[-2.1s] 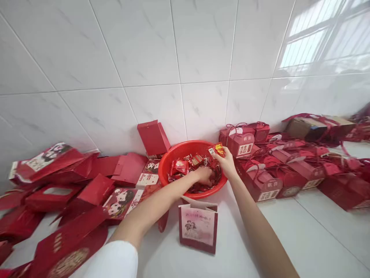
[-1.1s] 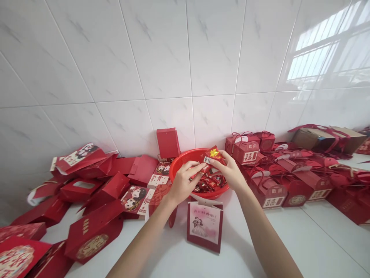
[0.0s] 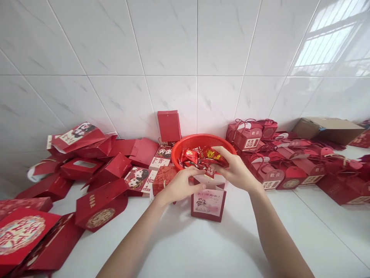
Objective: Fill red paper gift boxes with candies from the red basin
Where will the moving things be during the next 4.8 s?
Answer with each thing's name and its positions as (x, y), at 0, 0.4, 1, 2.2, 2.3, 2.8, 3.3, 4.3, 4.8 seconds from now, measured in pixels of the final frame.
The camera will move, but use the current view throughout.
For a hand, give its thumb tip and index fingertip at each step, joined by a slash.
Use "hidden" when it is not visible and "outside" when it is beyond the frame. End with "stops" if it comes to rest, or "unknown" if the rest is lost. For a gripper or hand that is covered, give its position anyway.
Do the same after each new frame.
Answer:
handful of red and yellow wrapped candies: (213, 161) (213, 161) (218, 159) (209, 173) (210, 174) (211, 189) (211, 206) hidden hidden
left hand: (206, 186)/(207, 174) (204, 185)/(203, 172) (200, 181)/(209, 182) (207, 193)/(209, 174) (206, 193)/(208, 172) (207, 205)/(214, 195) (207, 211)/(213, 199) (208, 194)/(211, 182) (210, 195)/(213, 180)
right hand: (213, 164)/(206, 151) (213, 168)/(206, 155) (215, 166)/(212, 150) (212, 176)/(205, 174) (215, 176)/(207, 174) (215, 165)/(213, 167) (207, 175)/(208, 170) (210, 154)/(209, 155) (208, 169)/(206, 172)

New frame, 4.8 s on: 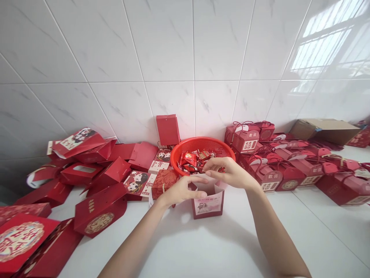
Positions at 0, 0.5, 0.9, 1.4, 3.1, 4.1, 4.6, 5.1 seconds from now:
red gift box with pink wedding picture: (208, 199) (206, 194) (204, 194) (205, 197) (326, 189) (332, 188) stops
dark red gift box with gold emblem: (101, 211) (101, 211) (101, 211) (101, 211) (101, 211) (103, 212) (167, 188) (219, 204)
left hand: (208, 197)/(211, 183) (202, 184)/(207, 174) (196, 178)/(196, 172) (196, 182)/(200, 174) (198, 179)/(202, 178) (116, 195)/(111, 184) (157, 199)/(151, 151) (214, 207)/(211, 172)
right hand: (206, 172)/(204, 174) (217, 181)/(210, 166) (208, 170)/(204, 172) (208, 172)/(209, 177) (330, 177)/(338, 170) (236, 188)/(234, 191) (231, 190)/(228, 193) (229, 196)/(226, 186)

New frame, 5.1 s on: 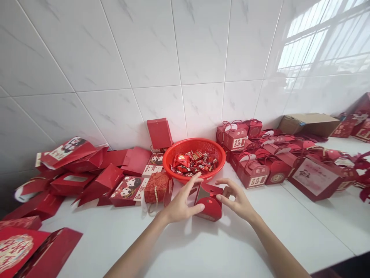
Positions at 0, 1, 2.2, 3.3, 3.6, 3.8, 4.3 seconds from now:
dark red gift box with gold emblem: (208, 202) (200, 217) (204, 211) (208, 208) stops
left hand: (204, 205)/(200, 172) (194, 197)/(201, 189) (198, 216)/(196, 188) (186, 175)/(193, 167) (195, 170)/(198, 168) (195, 159)/(197, 164) (200, 155)/(195, 162)
right hand: (217, 193)/(215, 184) (200, 209)/(193, 206) (217, 200)/(211, 199) (202, 153)/(202, 155) (203, 156)/(202, 157) (201, 158)/(200, 156) (199, 161)/(198, 158)

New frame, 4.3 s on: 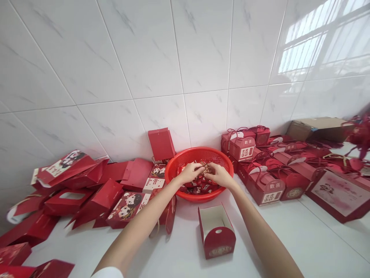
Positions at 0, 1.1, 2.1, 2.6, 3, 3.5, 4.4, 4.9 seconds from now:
handful of dark red wrapped candies: (208, 169) (212, 169) (211, 169) (212, 165) (212, 165) (207, 167) (209, 166) (218, 198)
left hand: (206, 168)/(201, 175) (195, 194)/(203, 186) (199, 196)/(209, 194) (202, 175)/(205, 172) (204, 169)/(204, 165) (201, 167)/(202, 161) (201, 171)/(205, 164) (210, 209)/(220, 202)
right hand: (205, 174)/(204, 170) (209, 172)/(211, 170) (209, 171)/(210, 168) (210, 166)/(212, 163) (209, 165)/(211, 163) (206, 170)/(206, 169) (211, 167)/(210, 165) (220, 203)/(221, 203)

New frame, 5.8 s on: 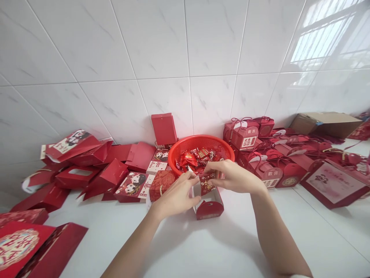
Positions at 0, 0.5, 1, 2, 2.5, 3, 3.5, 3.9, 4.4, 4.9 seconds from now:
dark red gift box with gold emblem: (209, 202) (208, 205) (209, 208) (209, 206) (209, 206) (215, 207) (219, 208) (283, 152) (265, 126) (265, 133)
handful of dark red wrapped candies: (208, 182) (205, 202) hidden hidden hidden hidden hidden hidden hidden hidden
left hand: (200, 197)/(202, 192) (201, 206)/(206, 182) (210, 211)/(210, 182) (201, 201)/(203, 192) (208, 214)/(206, 201) (216, 214)/(215, 197) (211, 211)/(212, 197) (208, 204)/(207, 188) stops
right hand: (211, 181)/(206, 180) (210, 189)/(208, 188) (213, 205)/(209, 197) (216, 198)/(216, 190) (209, 204)/(212, 196) (207, 206)/(210, 193) (213, 201)/(216, 188) (280, 139)/(292, 138) (259, 121)/(267, 119) (256, 126)/(262, 123)

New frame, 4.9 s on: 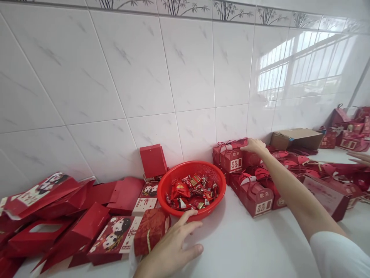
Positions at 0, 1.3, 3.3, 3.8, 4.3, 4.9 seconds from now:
bright red gift box with ornate round emblem: outside outside hidden hidden (108, 276) (137, 261)
right hand: (240, 148)/(246, 144) (209, 176)/(208, 177) (219, 248)/(209, 230) (218, 244)/(212, 230) outside/(142, 267) outside/(148, 256)

